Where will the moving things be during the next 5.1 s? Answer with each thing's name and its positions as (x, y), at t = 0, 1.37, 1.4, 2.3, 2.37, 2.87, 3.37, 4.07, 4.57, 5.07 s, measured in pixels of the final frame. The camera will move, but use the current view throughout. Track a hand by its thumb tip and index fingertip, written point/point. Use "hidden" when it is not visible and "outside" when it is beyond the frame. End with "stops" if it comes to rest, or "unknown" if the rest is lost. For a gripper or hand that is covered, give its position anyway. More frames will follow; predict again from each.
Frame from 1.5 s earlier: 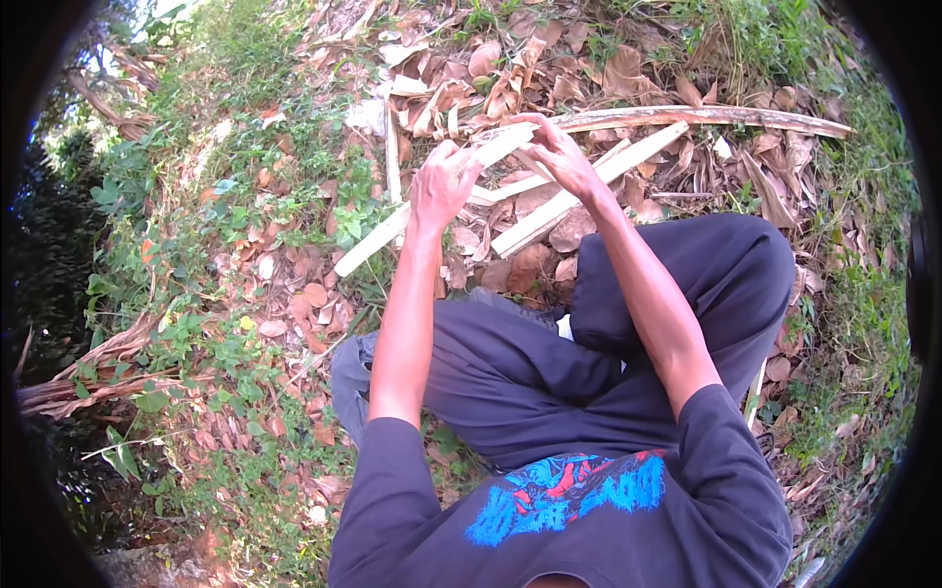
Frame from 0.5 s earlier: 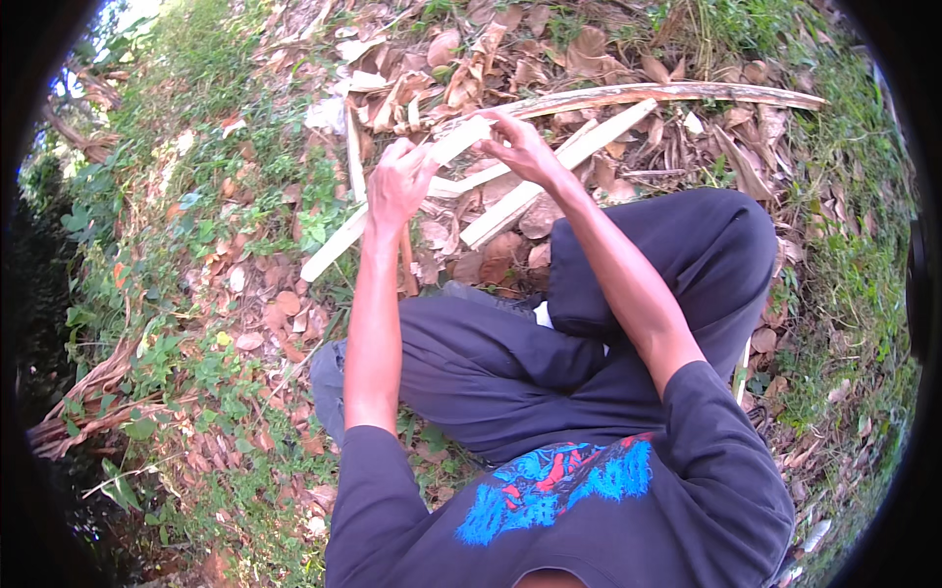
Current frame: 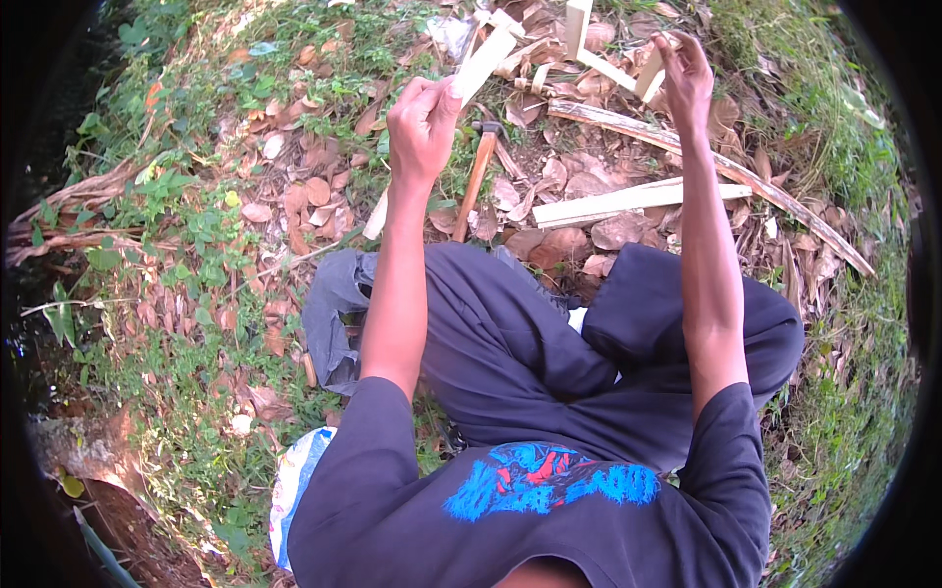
long pale plant stalk strip: (439, 118) (512, 175) (511, 174) (698, 294) (693, 296) (668, 308) (662, 307) (513, 295) (498, 290) (497, 297)
left hand: (464, 90)/(461, 88) (526, 160)/(524, 150) (526, 159)/(524, 147) (361, 314)/(364, 308) (367, 305)/(370, 299) (377, 274)/(374, 273) (354, 295)/(360, 289) (609, 243)/(605, 233) (593, 236)/(586, 230) (603, 252)/(598, 250)
right hand: (654, 44)/(665, 38) (710, 231)/(694, 204) (718, 231)/(699, 208) (731, 250)/(718, 212) (722, 245)/(704, 213) (694, 252)/(681, 229) (688, 256)/(677, 234) (551, 275)/(531, 274) (601, 302)/(601, 291) (596, 270)/(607, 266)

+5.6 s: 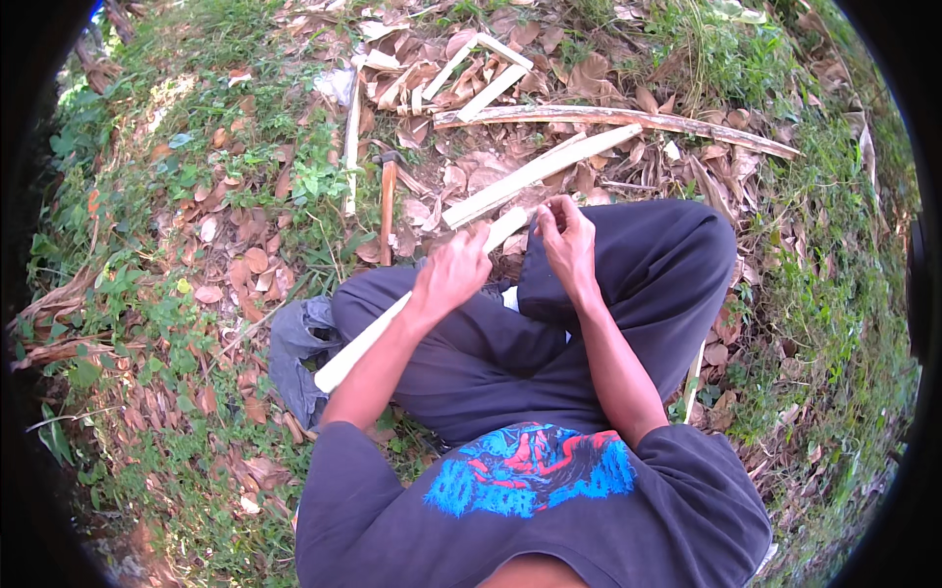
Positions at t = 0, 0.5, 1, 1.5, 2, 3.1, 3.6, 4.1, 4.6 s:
long pale plant stalk strip: (418, 300) (448, 208) (439, 218) (437, 217) (442, 215) (432, 218) (431, 219) (434, 218) (444, 213)
left hand: (485, 252)/(484, 225) (486, 198)/(489, 180) (496, 201)/(494, 182) (500, 200)/(493, 183) (502, 199)/(500, 185) (505, 197)/(498, 181) (503, 196)/(496, 182) (501, 196)/(496, 185) (455, 115)/(453, 102)
right hand: (542, 208)/(544, 211) (556, 202)/(553, 200) (538, 191)/(536, 186) (539, 197)/(537, 190) (544, 195)/(541, 188) (526, 176)/(526, 172) (527, 175)/(526, 170) (525, 178)/(526, 174) (521, 183)/(522, 178)

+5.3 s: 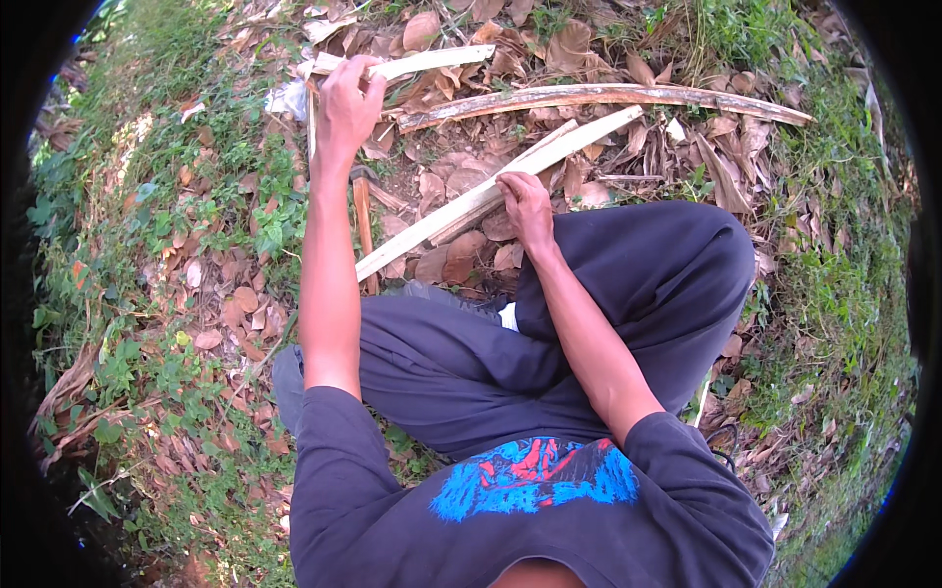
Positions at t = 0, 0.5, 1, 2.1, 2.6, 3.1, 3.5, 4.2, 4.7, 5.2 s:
long pale plant stalk strip: (430, 226) (430, 226) (430, 226) (364, 218) (348, 186) (347, 169) (343, 162) (345, 173) stops
U-shaped frame of pale stalk pieces: (419, 62) (412, 152) (430, 163) stops
left hand: (378, 73)/(375, 64) (402, 122)/(383, 119) (419, 160)/(406, 165) (383, 214)/(387, 188) (379, 161)/(384, 135) (380, 136)/(377, 110) (385, 133)/(384, 111) (389, 145)/(387, 127) stops
right hand: (501, 184)/(500, 178) (510, 165)/(507, 159) (444, 141)/(456, 118) (441, 131)/(453, 110) (441, 126)/(448, 109) (435, 135)/(453, 123) (439, 133)/(451, 119) stops

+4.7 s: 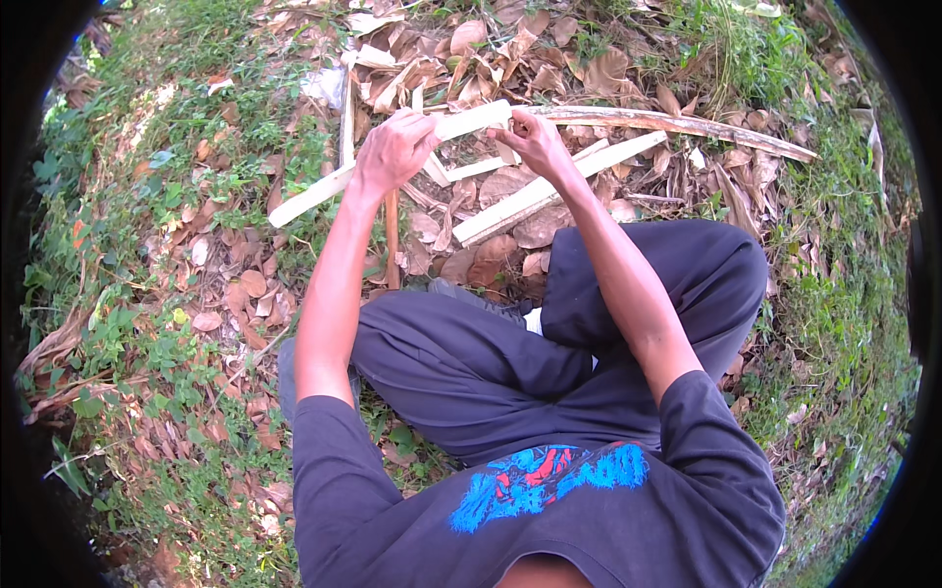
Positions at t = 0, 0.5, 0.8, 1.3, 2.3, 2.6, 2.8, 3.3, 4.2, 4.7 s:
right hand: (490, 132)/(494, 116) (489, 134)/(496, 120) (489, 134)/(500, 108) (489, 130)/(497, 120) (501, 154)/(526, 122) (500, 137)/(509, 126) (497, 133)/(510, 124) (517, 127)/(522, 121) (501, 107)/(502, 101) (517, 105)/(520, 100)

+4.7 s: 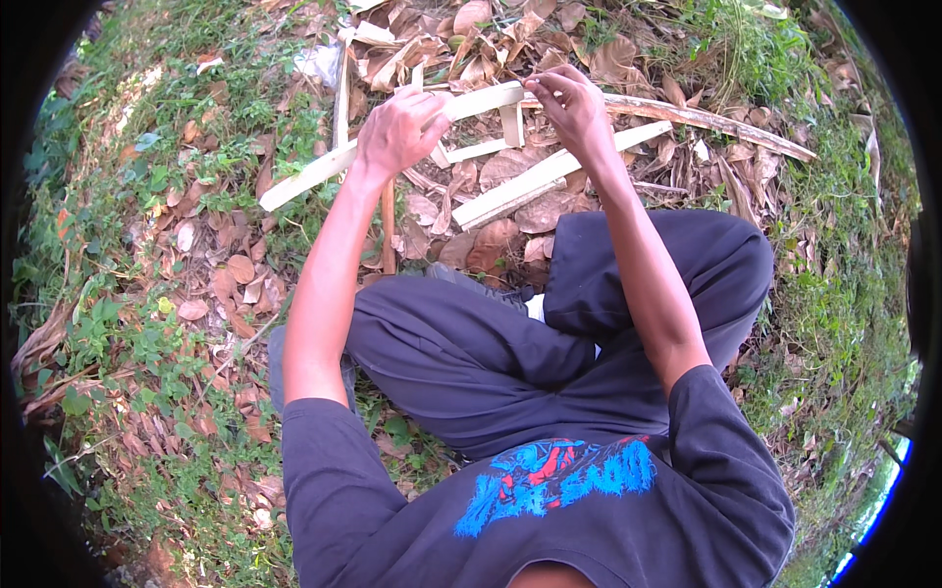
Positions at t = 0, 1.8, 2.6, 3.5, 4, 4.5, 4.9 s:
long pale plant stalk strip: (386, 135) (382, 134) (382, 132) (382, 134) (381, 135) (375, 133) (374, 119)
U-shaped frame of pale stalk pieces: (477, 146) (475, 147) (475, 146) (477, 147) (477, 147) (471, 148) (494, 170)
left hand: (445, 115)/(444, 98) (437, 118)/(436, 99) (438, 117)/(435, 99) (442, 113)/(438, 98) (446, 115)/(445, 100) (443, 105)/(438, 92) (428, 78)/(423, 51)
right hand: (528, 85)/(530, 80) (503, 123)/(502, 113) (503, 121)/(501, 113) (508, 78)/(508, 74) (507, 83)/(509, 76) (551, 103)/(552, 96) (546, 231)/(548, 224)

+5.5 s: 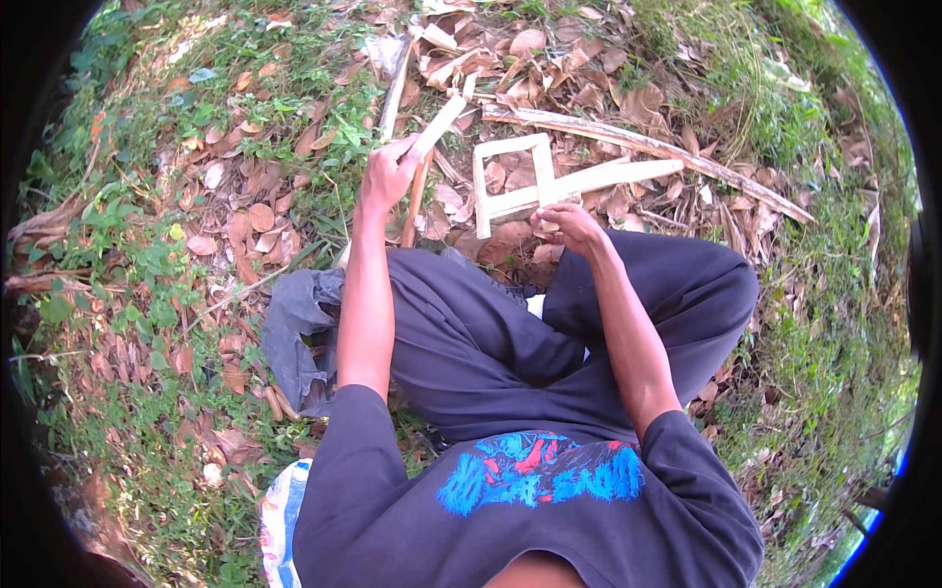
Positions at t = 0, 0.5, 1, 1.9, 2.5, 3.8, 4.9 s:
long pale plant stalk strip: (391, 176) (410, 177) (460, 203) (453, 211) (442, 191) (465, 202) (460, 205)
U-shaped frame of pale stalk pieces: (514, 162) (528, 67) (553, 80) stops
hammer with wooden handle: (418, 187) (418, 187) (418, 187) (419, 178) (405, 134) (610, 226) (575, 220)
left hand: (418, 146)/(416, 132) (434, 147)/(434, 136) (515, 193)/(510, 187) (424, 172)/(411, 166) (409, 139)/(390, 130) (509, 197)/(511, 187) (507, 193)/(509, 187)
right hand: (539, 212)/(533, 219) (552, 103)/(546, 113) (584, 189)/(579, 188) (558, 198)/(558, 192) (560, 198)/(554, 196) (594, 189)/(593, 177) (568, 192)/(567, 191)

